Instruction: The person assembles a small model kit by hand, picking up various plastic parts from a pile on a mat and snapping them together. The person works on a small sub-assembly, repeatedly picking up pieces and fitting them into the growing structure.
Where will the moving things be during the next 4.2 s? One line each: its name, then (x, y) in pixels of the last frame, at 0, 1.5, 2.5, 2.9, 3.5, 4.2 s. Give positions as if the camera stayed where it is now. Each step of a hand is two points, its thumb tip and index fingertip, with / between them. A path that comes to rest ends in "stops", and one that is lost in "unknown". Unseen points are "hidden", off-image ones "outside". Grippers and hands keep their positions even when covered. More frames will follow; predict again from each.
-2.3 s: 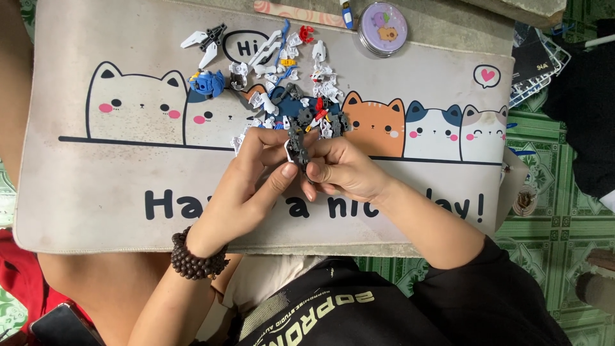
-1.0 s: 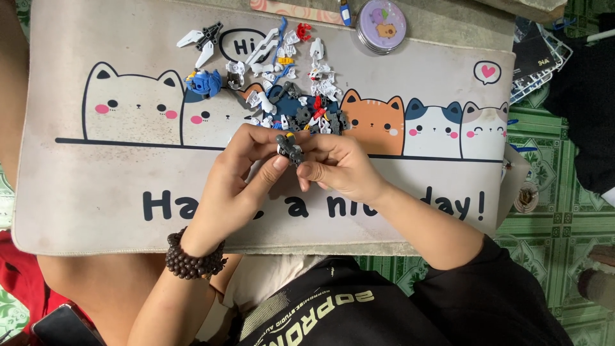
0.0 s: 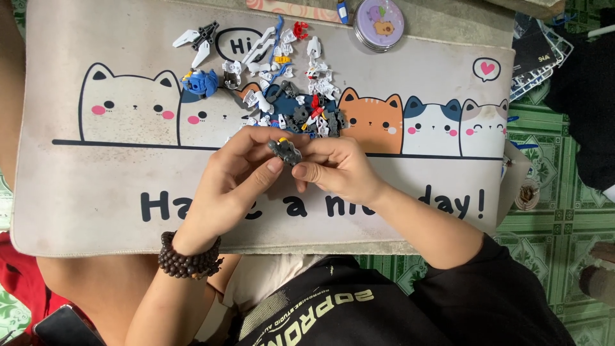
left hand: (277, 166)/(288, 138) (281, 168)/(277, 146) (294, 173)/(279, 154) (298, 174)/(280, 153) (290, 174)/(268, 155) (284, 169)/(274, 145)
right hand: (298, 174)/(289, 161) (301, 175)/(309, 171) (300, 167)/(304, 169) (302, 168)/(304, 170) (301, 173)/(305, 177) (300, 168)/(308, 171)

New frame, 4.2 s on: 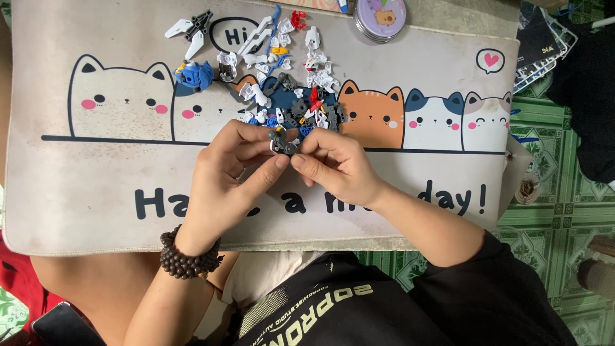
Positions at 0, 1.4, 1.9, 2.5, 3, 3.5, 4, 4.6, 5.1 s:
dark gray jointed model frame: (283, 144) (282, 145) (287, 146) (288, 147) (287, 145) (286, 145) (288, 146) (293, 144) (296, 146)
white model armor shell: (273, 146) (289, 139) (294, 144) (296, 144) (294, 141) stops
left hand: (281, 165)/(271, 140) (266, 146)/(268, 137) (270, 146)/(270, 138) (272, 140)/(268, 135) (267, 139)/(265, 136) (272, 143)/(263, 140) (271, 143)/(272, 146) (272, 148)/(275, 138) (276, 155)/(278, 139)
right hand: (298, 164)/(306, 166) (298, 167)/(298, 138) (297, 166)/(294, 140) (299, 169)/(302, 144) (299, 167)/(298, 123) (304, 158)/(297, 115) (302, 159)/(306, 115) (304, 160)/(319, 114) (306, 156)/(323, 119)

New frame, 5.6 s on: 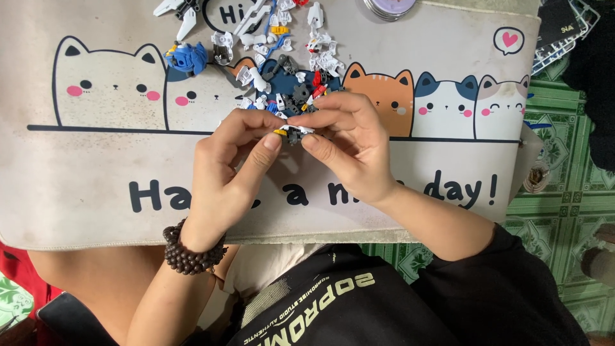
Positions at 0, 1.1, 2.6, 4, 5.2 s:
dark gray jointed model frame: (295, 136) (293, 149) (301, 146) (300, 141) (298, 142)
white model armor shell: (301, 129) (295, 140) (297, 140) (300, 131) (298, 133)
left hand: (275, 141)/(278, 128) (278, 156)/(276, 147) (285, 157)/(285, 140) (280, 155)/(289, 137) (275, 149)/(287, 157)
right hand: (309, 144)/(321, 105) (315, 146)/(307, 114) (312, 159)/(311, 141) (313, 144)/(314, 131) (318, 134)/(302, 128)

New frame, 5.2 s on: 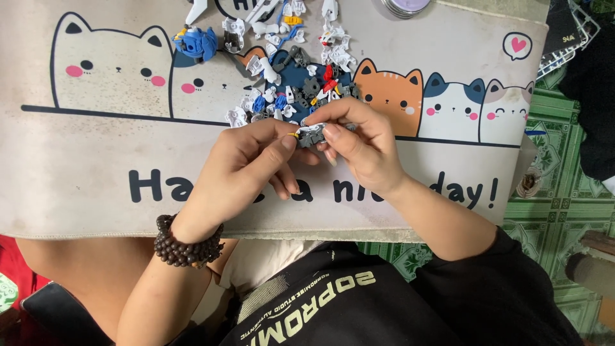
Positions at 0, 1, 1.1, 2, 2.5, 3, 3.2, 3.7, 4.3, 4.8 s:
dark gray jointed model frame: (311, 137) (310, 135) (311, 134) (309, 131) (307, 133) (306, 130) (304, 131) (285, 129) (254, 178) (198, 217)
white model armor shell: (311, 128) (311, 126) (311, 124) (308, 121) (309, 123) (308, 120) (306, 120) (291, 121) (167, 130) outside
left hand: (289, 143)/(300, 152) (289, 140)/(303, 145) (288, 139)/(304, 147) (287, 135)/(302, 143) (287, 138)/(304, 139) (285, 136)/(304, 134) (279, 132)/(304, 128) (283, 139)/(290, 122) (168, 151)/(176, 109) outside
right hand: (331, 130)/(315, 123) (330, 130)/(310, 123) (332, 127)/(308, 121) (331, 125)/(301, 114) (330, 126)/(304, 121) (329, 125)/(307, 117) (327, 125)/(306, 110) (310, 149)/(307, 118) (278, 179)/(271, 171) (225, 214)/(206, 206)

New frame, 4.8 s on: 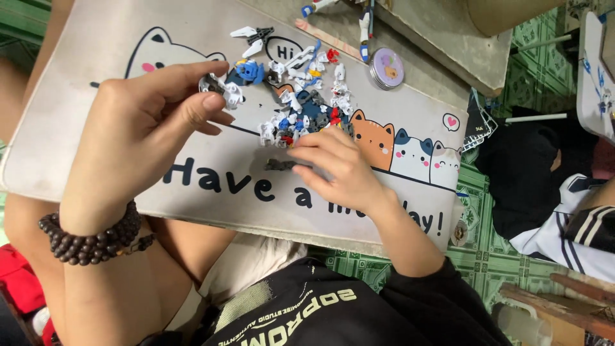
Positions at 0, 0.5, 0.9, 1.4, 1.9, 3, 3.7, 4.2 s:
dark gray jointed model frame: (282, 165) (257, 153) (261, 172) (271, 161) (284, 147) (277, 156) (272, 155) (265, 141)
white model armor shell: (219, 88) (193, 132) (250, 192) (260, 173) (265, 172) (262, 159) (259, 157) (251, 149)
left hand: (220, 103)/(223, 69) (201, 154)/(203, 129) (245, 190)/(254, 202) (254, 158)/(287, 166) (253, 165)/(293, 161) (246, 165)/(279, 166) (246, 165)/(274, 170) (258, 167)/(261, 169)
right hand: (297, 168)/(293, 155) (261, 145)/(253, 128) (260, 163)/(255, 146) (275, 146)/(272, 129) (302, 122)/(309, 99) (284, 159)/(288, 133) (279, 160)/(282, 133) (265, 141)/(268, 120)

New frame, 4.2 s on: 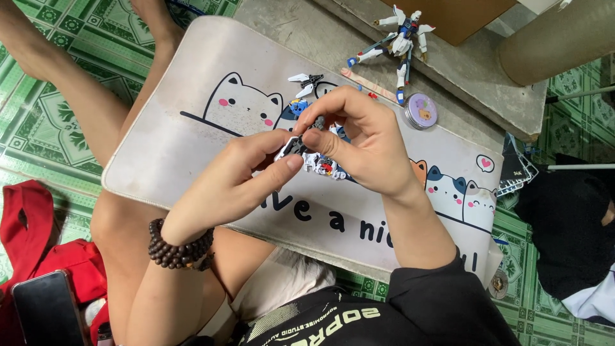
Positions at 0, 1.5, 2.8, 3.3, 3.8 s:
dark gray jointed model frame: (303, 141) (307, 155) (291, 169) (330, 118) (298, 186)
white model armor shell: (288, 149) (297, 167) (289, 163) (288, 160) (277, 117)
left hand: (293, 164)/(294, 169) (286, 162)/(300, 199) (294, 187)/(306, 194) (293, 170)/(310, 180) (283, 126)/(276, 142)
right hand: (304, 140)/(307, 123) (328, 148)/(318, 130) (328, 165)/(319, 149) (362, 122)/(363, 103) (319, 187)/(317, 177)

